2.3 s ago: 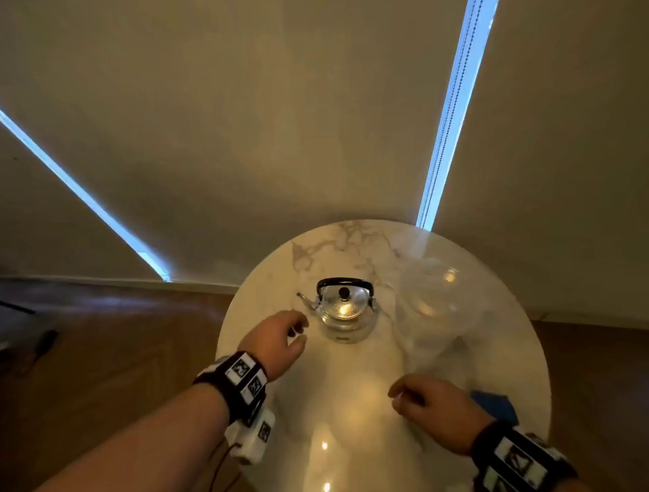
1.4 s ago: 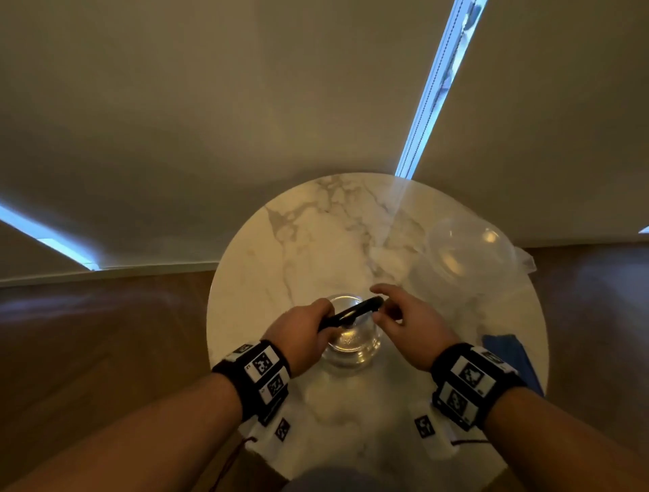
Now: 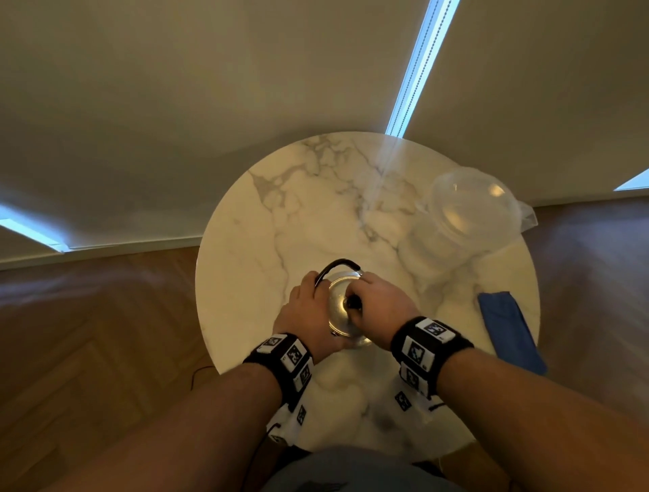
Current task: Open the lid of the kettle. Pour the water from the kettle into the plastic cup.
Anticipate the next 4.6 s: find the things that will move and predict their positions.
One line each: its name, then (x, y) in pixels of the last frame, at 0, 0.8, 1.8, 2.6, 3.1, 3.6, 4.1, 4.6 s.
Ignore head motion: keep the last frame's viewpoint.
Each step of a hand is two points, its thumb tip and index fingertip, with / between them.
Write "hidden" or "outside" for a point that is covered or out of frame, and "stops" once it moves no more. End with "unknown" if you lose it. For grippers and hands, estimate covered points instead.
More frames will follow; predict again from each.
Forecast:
round metal kettle lid with black knob: (348, 303) (412, 366) (404, 374) stops
translucent plastic pitcher: (461, 223) (461, 223) (460, 224) (486, 249) (462, 286) (462, 312) (455, 318) (464, 315)
left hand: (362, 345)/(330, 281) (356, 346)/(331, 288) (415, 344)/(405, 301) (464, 323)/(427, 279) (463, 278)/(427, 270) (421, 298)/(410, 300) (401, 308)/(396, 313) (369, 360)/(368, 359)
right hand: (350, 303)/(349, 297) (411, 374)/(414, 360) (509, 195)/(506, 194) (526, 262)/(508, 298) (542, 282)/(541, 309) (512, 280)/(540, 308) (474, 278)/(516, 307) (470, 273)/(502, 300)

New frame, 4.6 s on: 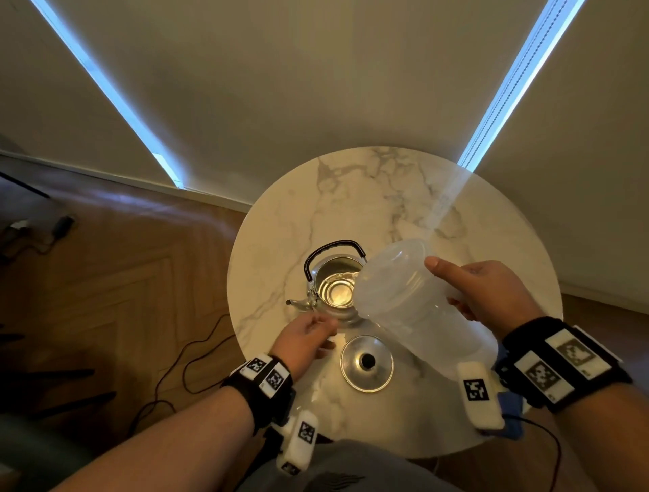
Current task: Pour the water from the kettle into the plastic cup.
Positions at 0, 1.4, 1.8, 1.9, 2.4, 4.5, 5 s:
translucent plastic pitcher: (421, 307) (409, 303) (408, 303) (407, 305) (410, 302) (418, 296) (420, 296)
right hand: (429, 260)/(459, 305) (413, 251)/(444, 294) (412, 250)/(441, 293) (413, 250)/(444, 293) (413, 250)/(441, 293) (417, 238)/(442, 279) (417, 240)/(442, 280)

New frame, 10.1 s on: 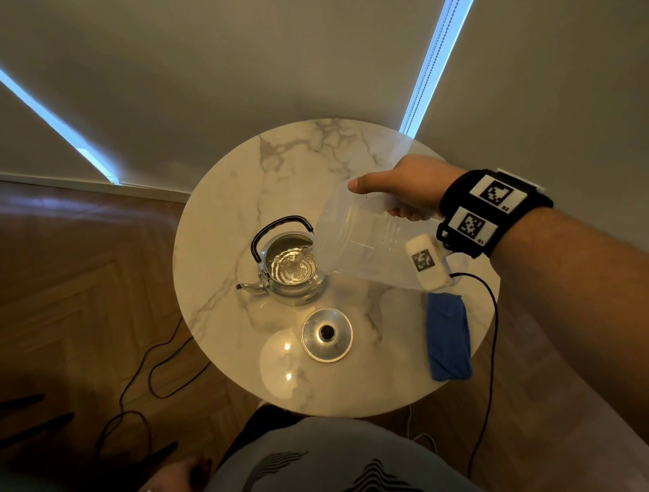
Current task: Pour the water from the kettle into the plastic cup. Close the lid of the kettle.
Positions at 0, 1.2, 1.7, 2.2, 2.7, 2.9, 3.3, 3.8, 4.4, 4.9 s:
round metal kettle lid with black knob: (327, 335) (327, 335) (327, 335) (327, 335) (327, 335) (327, 335) (327, 335) (327, 335) (324, 335) (302, 286)
translucent plastic pitcher: hidden hidden hidden hidden (376, 241) (386, 219) (401, 221) (401, 215) stops

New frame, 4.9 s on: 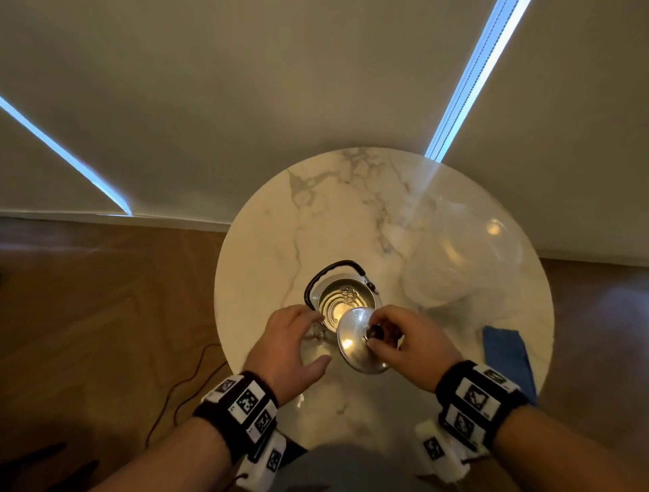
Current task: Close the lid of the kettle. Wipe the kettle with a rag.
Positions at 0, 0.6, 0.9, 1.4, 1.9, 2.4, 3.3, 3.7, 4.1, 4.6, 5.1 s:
small metal kettle with black handle: (343, 304) (338, 302) (340, 305) (340, 305) (348, 306) (357, 312) (357, 312) (357, 312) (350, 312) (345, 307) (346, 307)
round metal kettle lid with black knob: (366, 339) (346, 298) (346, 302) stops
blue rag: (509, 360) (509, 360) (509, 360) (509, 360) (509, 360) (505, 366) (462, 403) (427, 383) (391, 308) (356, 324) (360, 327)
left hand: (330, 359)/(324, 318) (334, 324)/(332, 277) (337, 324)/(334, 286) (338, 319)/(335, 284) (332, 338)/(336, 293) (387, 428)/(387, 427) (464, 392)/(443, 362) (413, 367)/(400, 344) (329, 334)/(321, 298) (329, 325)/(323, 265) (331, 324)/(323, 269)
right hand: (370, 344)/(369, 329) (346, 303)/(348, 293) (346, 303)/(347, 297) (349, 301)/(347, 299) (371, 332)/(370, 314) (513, 370)/(521, 366) (468, 426)/(460, 395) (439, 408)/(412, 365) (392, 310)/(381, 299) (361, 342)/(354, 324) (370, 343)/(355, 323)

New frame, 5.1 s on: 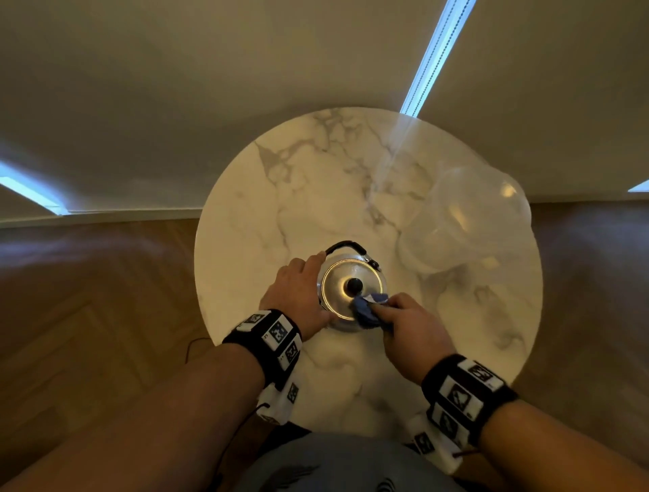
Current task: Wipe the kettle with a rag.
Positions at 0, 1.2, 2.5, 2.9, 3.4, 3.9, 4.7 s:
small metal kettle with black handle: (351, 290) (343, 287) (347, 292) (344, 292) (351, 289) (352, 291) (367, 303)
round metal kettle lid with black knob: (352, 288) (352, 288) (352, 288) (352, 288) (352, 288) (352, 288) (364, 295)
blue rag: (369, 309) (326, 286) (350, 271) (327, 273) (353, 311) (369, 309) (419, 322)
left hand: (339, 312)/(320, 253) (336, 306)/(318, 252) (337, 313)/(319, 252) (336, 305)/(319, 253) (339, 305)/(319, 253) (338, 309)/(322, 253) (351, 280)/(340, 287)
right hand: (383, 326)/(364, 306) (333, 300)/(323, 297) (363, 284)/(364, 276) (336, 288)/(332, 280) (380, 350)/(351, 305) (381, 343)/(363, 295) (424, 320)/(399, 297)

